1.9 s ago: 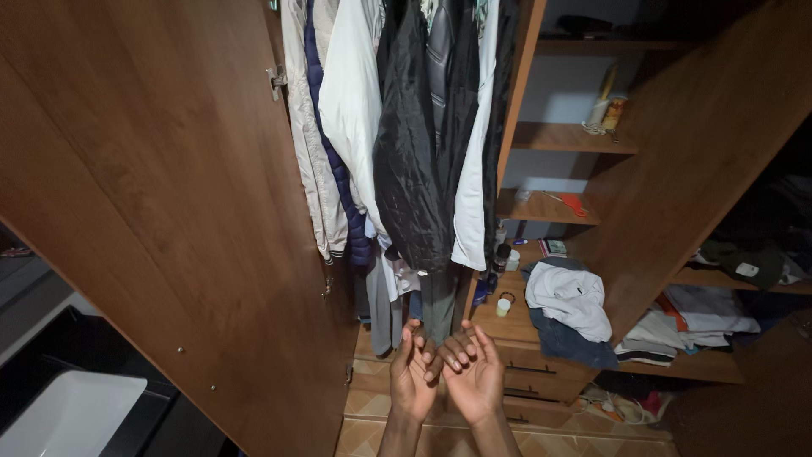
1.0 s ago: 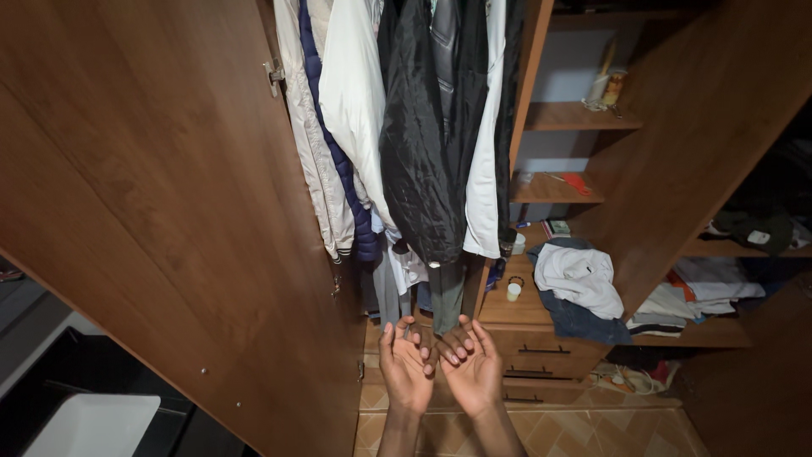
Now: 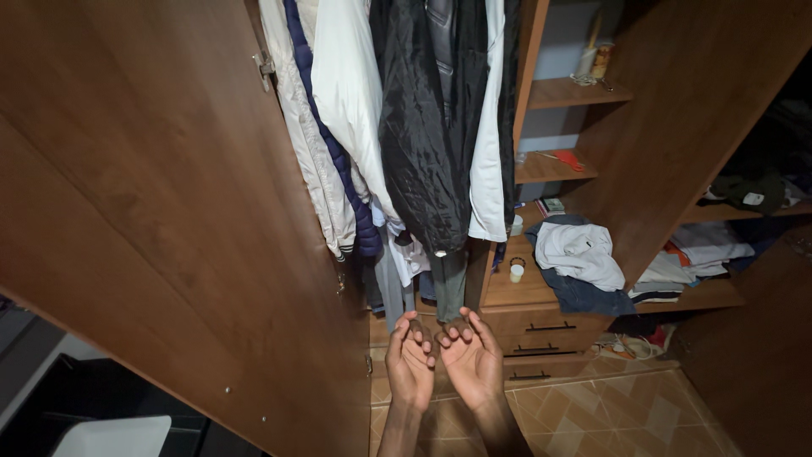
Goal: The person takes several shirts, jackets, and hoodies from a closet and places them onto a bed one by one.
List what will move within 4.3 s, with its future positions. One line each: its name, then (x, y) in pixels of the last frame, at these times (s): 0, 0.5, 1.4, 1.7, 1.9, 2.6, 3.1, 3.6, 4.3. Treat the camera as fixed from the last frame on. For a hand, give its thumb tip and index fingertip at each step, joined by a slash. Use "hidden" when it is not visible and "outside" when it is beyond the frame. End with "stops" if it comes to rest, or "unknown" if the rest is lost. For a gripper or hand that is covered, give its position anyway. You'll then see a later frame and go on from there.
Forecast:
white long-sleeve shirt and black jacket on hangers: (494, 132) (494, 132) (494, 132) (489, 102) (493, 91) (493, 92) (471, 138) (473, 154) (469, 150)
left hand: (402, 323)/(414, 314) (420, 298)/(421, 281) outside outside outside outside outside outside outside
right hand: (476, 315)/(466, 311) (464, 287)/(449, 278) outside outside outside outside (483, 29)/outside (498, 72)/(498, 36) (500, 71)/(499, 36)

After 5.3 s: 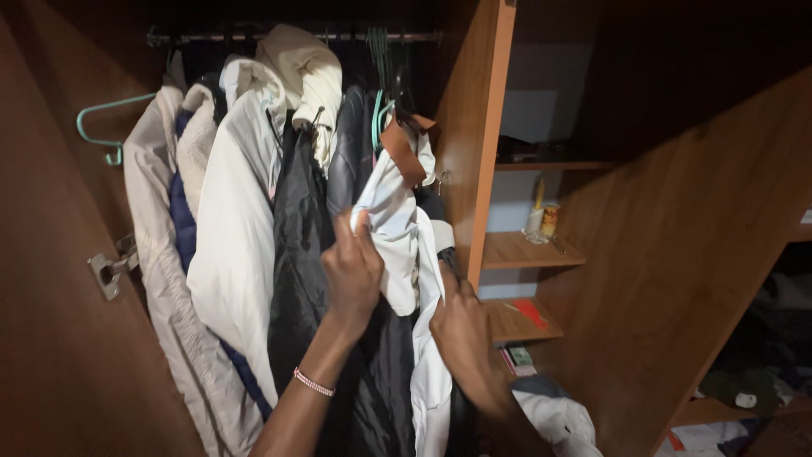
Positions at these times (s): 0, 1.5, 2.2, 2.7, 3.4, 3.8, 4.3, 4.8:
white long-sleeve shirt and black jacket on hangers: (434, 362) outside hidden hidden hidden hidden hidden hidden
white and pale blue shirt on hanger: (393, 235) outside hidden hidden hidden hidden hidden hidden
left hand: (365, 215)/(363, 209) outside unknown
right hand: (448, 298)/(445, 261) outside unknown

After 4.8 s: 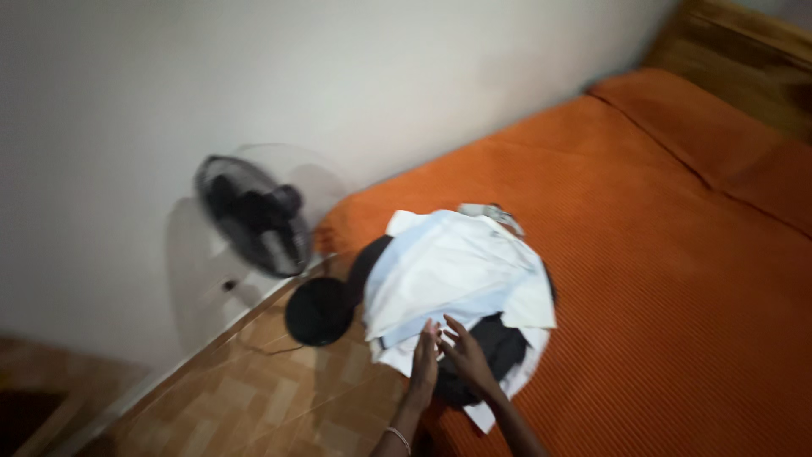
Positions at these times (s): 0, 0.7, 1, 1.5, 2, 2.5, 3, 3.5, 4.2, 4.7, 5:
left hand: (427, 332)/(430, 321) outside outside unknown
right hand: (440, 343)/(444, 316) outside outside unknown

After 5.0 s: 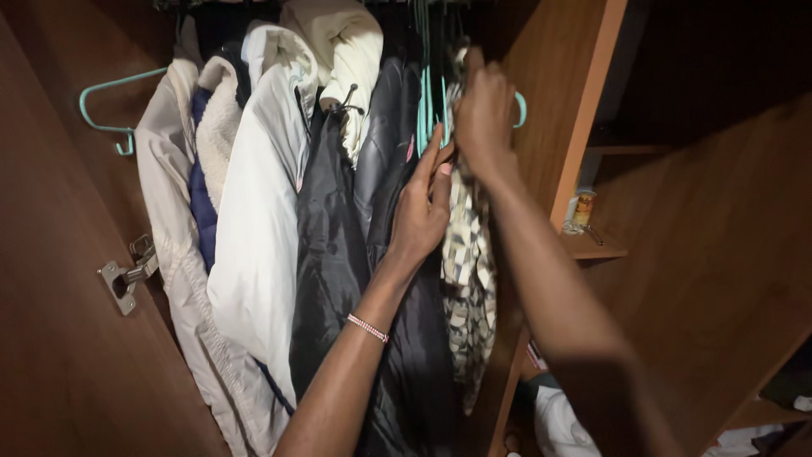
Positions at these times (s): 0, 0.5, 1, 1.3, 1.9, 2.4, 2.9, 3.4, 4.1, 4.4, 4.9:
beige patterned shirt on teal hanger: (469, 254) (461, 296) (445, 347) (433, 403) outside outside hidden outside outside hidden hidden
left hand: (444, 162)/(432, 121) (438, 185)/(445, 181) (414, 284)/(425, 285) (363, 334)/(372, 324) outside outside unknown
right hand: (473, 92)/(473, 59) (468, 161)/(463, 133) (398, 376)/(403, 329) (408, 433)/(439, 364) outside outside unknown

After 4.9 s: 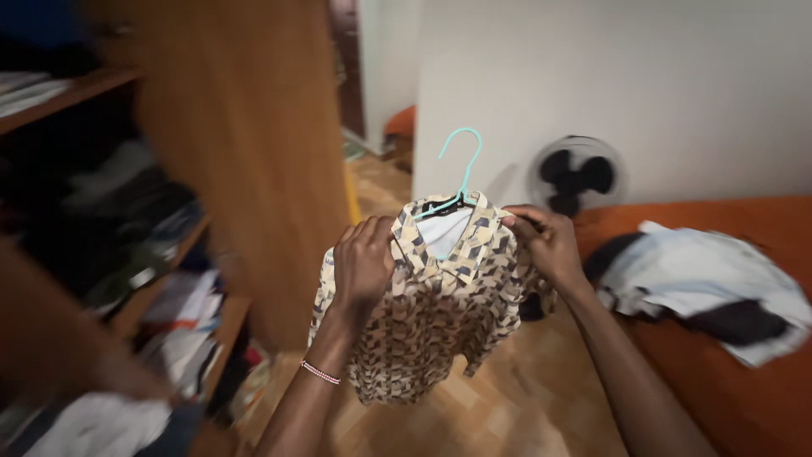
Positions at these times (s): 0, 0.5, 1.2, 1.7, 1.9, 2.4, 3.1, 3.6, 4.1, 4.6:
beige patterned shirt on teal hanger: (429, 298) (504, 293) (602, 297) (566, 295) (589, 281) (717, 252) (767, 214) (791, 196) outside outside
left hand: (382, 239)/(391, 219) (464, 222)/(480, 204) (574, 315)/(583, 307) (558, 295)/(568, 295) (566, 262)/(581, 248) (661, 259)/(671, 228) (731, 246)/(753, 227) (789, 245)/outside (752, 249)/(757, 247) (728, 234)/(733, 238)
right hand: (506, 219)/(502, 213) (633, 243)/(628, 237) (645, 322)/(644, 314) (635, 331)/(646, 312) (656, 320)/(671, 292) (730, 285)/(729, 268) (765, 258)/(761, 249) outside (761, 238)/(745, 242) (742, 231)/(724, 238)

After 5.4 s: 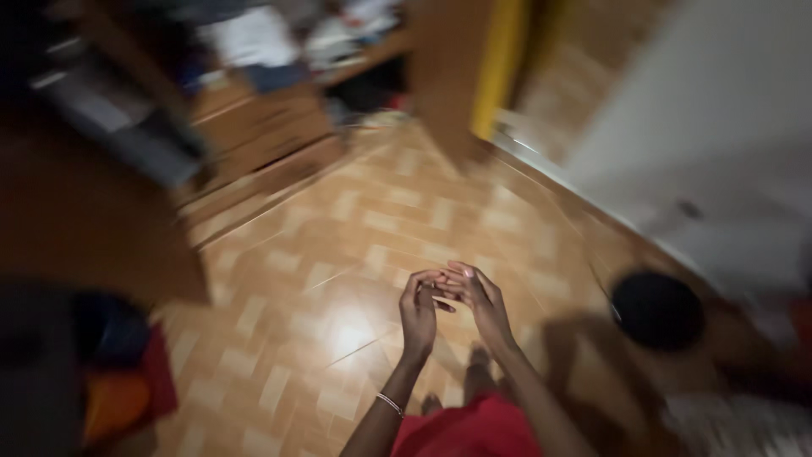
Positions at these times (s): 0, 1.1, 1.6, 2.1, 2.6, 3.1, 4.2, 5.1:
left hand: (427, 281)/(437, 275) (169, 196)/(185, 198) (82, 111)/(90, 113) outside outside outside outside outside
right hand: (471, 269)/(451, 264) (185, 163)/(181, 173) (92, 76)/(98, 95) outside outside outside outside outside

